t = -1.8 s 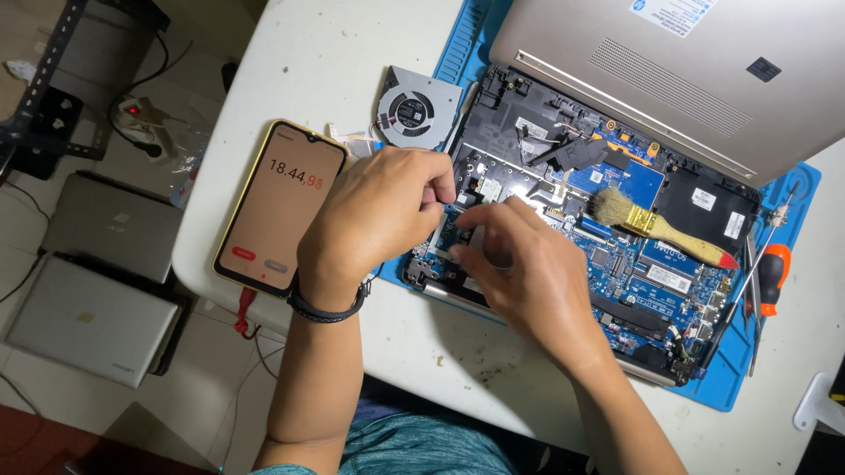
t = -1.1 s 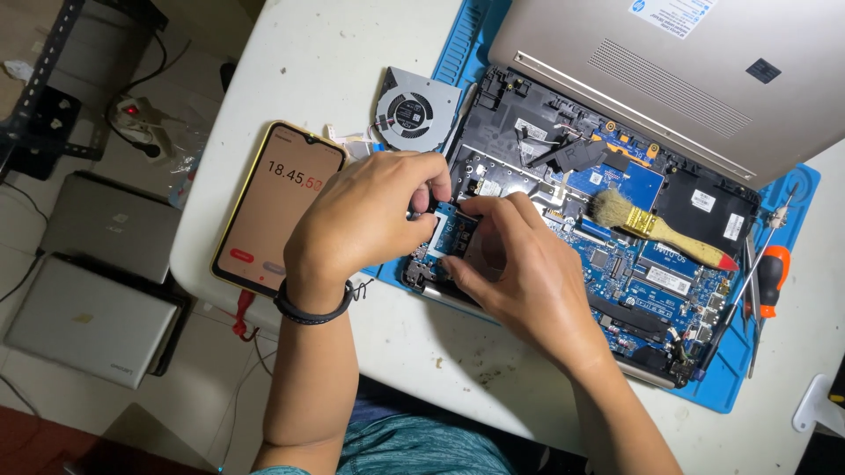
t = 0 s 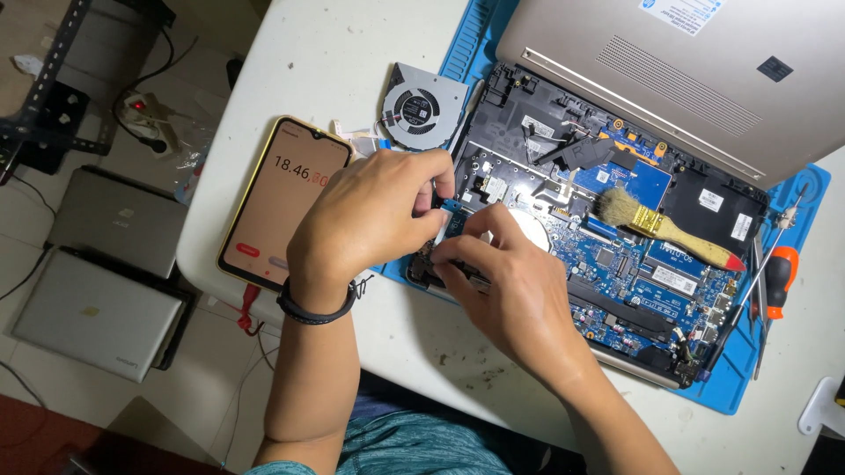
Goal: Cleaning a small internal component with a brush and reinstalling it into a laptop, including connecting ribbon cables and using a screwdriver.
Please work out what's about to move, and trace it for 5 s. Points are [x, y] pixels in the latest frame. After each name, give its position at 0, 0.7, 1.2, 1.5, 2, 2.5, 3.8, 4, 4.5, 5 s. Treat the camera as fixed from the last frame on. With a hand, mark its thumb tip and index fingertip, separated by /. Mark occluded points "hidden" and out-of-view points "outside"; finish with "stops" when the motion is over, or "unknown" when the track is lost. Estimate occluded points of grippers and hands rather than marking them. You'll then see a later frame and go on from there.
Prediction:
right hand: [438, 265]/[438, 261] [463, 262]/[451, 255] [481, 225]/[482, 212] [460, 235]/[477, 210] [423, 267]/[477, 208] [435, 260]/[474, 202] [475, 251]/[477, 209] [477, 246]/[480, 209] [475, 230]/[477, 202] [474, 232]/[477, 208]

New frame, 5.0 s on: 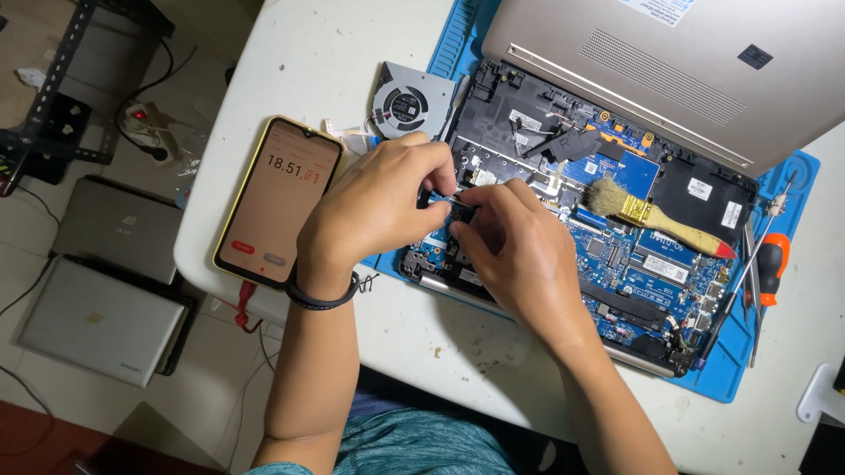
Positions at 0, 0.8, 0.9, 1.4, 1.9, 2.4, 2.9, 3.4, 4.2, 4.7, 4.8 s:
left hand: [436, 204]/[440, 198] [430, 211]/[439, 198] [429, 209]/[438, 198] [419, 224]/[435, 194] [420, 229]/[436, 196] [410, 228]/[423, 205] [404, 227]/[414, 215] [408, 230]/[417, 218] [417, 220]/[423, 209] [420, 196]/[424, 206] [423, 191]/[425, 203]
right hand: [463, 225]/[465, 201] [466, 222]/[473, 203] [465, 222]/[470, 204] [452, 231]/[473, 204] [454, 220]/[474, 209] [439, 214]/[475, 208] [434, 214]/[477, 207] [441, 218]/[478, 207] [458, 241]/[459, 202] [462, 240]/[457, 205] [465, 239]/[457, 203]

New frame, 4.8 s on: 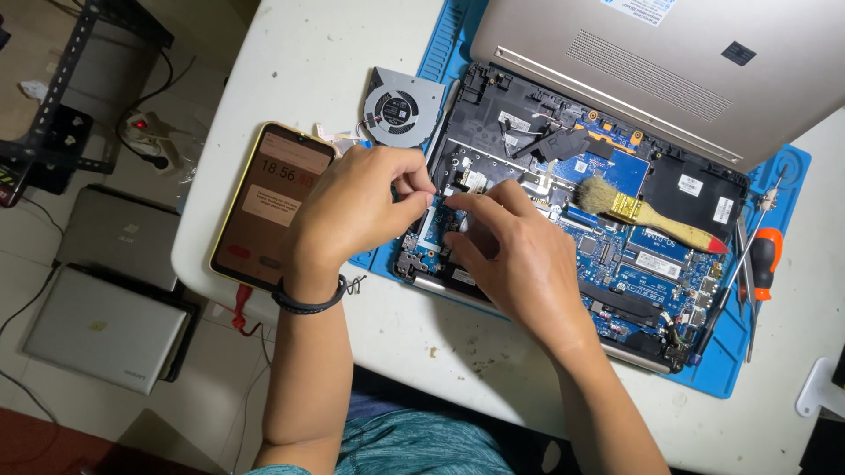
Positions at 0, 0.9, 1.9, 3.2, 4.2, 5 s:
long screwdriver with black and blue handle and screw-covered magnet: [737, 265] [737, 265] [737, 265] [737, 265] [768, 241] [750, 256]
left hand: [415, 193]/[417, 204] [417, 195]/[421, 194] [417, 198]/[425, 200] [421, 197]/[425, 199] [637, 251]/[645, 249] [679, 293]/[694, 280]
right hand: [458, 239]/[449, 204] [469, 227]/[455, 206] [468, 218]/[469, 211] [500, 219]/[494, 214] [742, 256]/[752, 269] [745, 282]/[750, 266]

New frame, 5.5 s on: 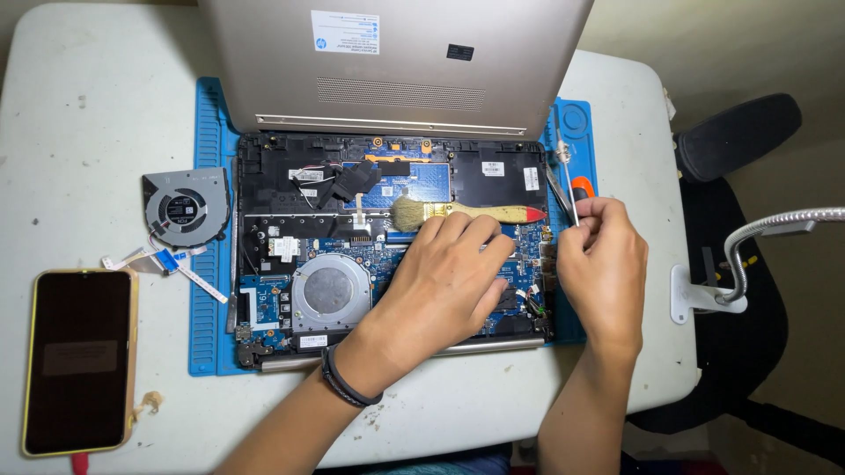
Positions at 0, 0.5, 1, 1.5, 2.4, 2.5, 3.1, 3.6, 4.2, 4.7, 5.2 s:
long screwdriver with black and blue handle and screw-covered magnet: [574, 211] [439, 224] [383, 194] [400, 180] [390, 203] [389, 204] [396, 210] [397, 212] [418, 211] [423, 208] [443, 202]
left hand: [497, 282]/[502, 256] [422, 186]/[426, 203] [314, 169]/[341, 157] [319, 179]/[341, 149] [315, 172]/[342, 142] [313, 171]/[340, 140] [315, 174]/[347, 143] [323, 178]/[354, 157] [332, 184]/[361, 170] [340, 185]/[364, 175] [345, 186]/[377, 187]
right hand: [587, 233]/[579, 216] [483, 238]/[466, 219] [470, 219]/[464, 198] [516, 199]/[534, 193] [500, 239]/[523, 230] [499, 239]/[521, 230] [503, 234]/[520, 245] [506, 252]/[530, 239] [538, 245]/[556, 236] [537, 241]/[564, 227] [558, 225]/[578, 214]

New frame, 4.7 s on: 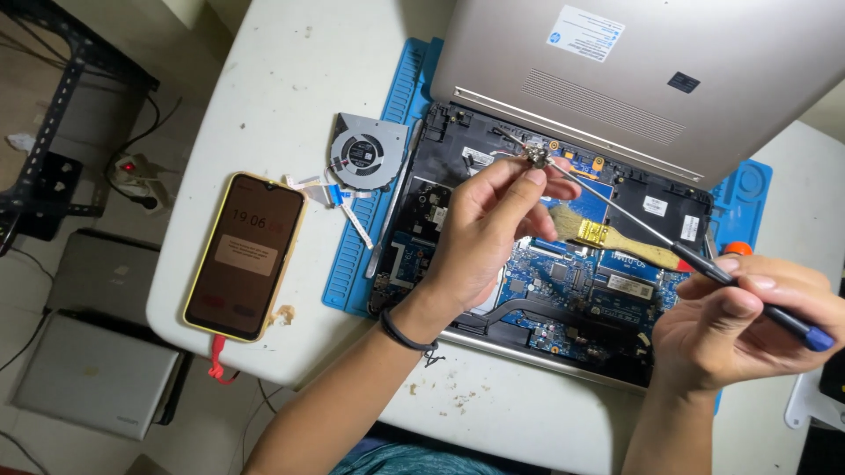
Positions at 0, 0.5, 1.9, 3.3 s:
long screwdriver with black and blue handle and screw-covered magnet: [650, 230] [672, 231] [677, 238] [705, 267]
left hand: [540, 178]/[563, 175] [552, 182]/[571, 191] [559, 188]/[556, 191] [547, 191]/[561, 190]
right hand: [746, 298]/[764, 292] [781, 291]/[787, 284] [798, 298]/[793, 289] [788, 317]/[786, 303]

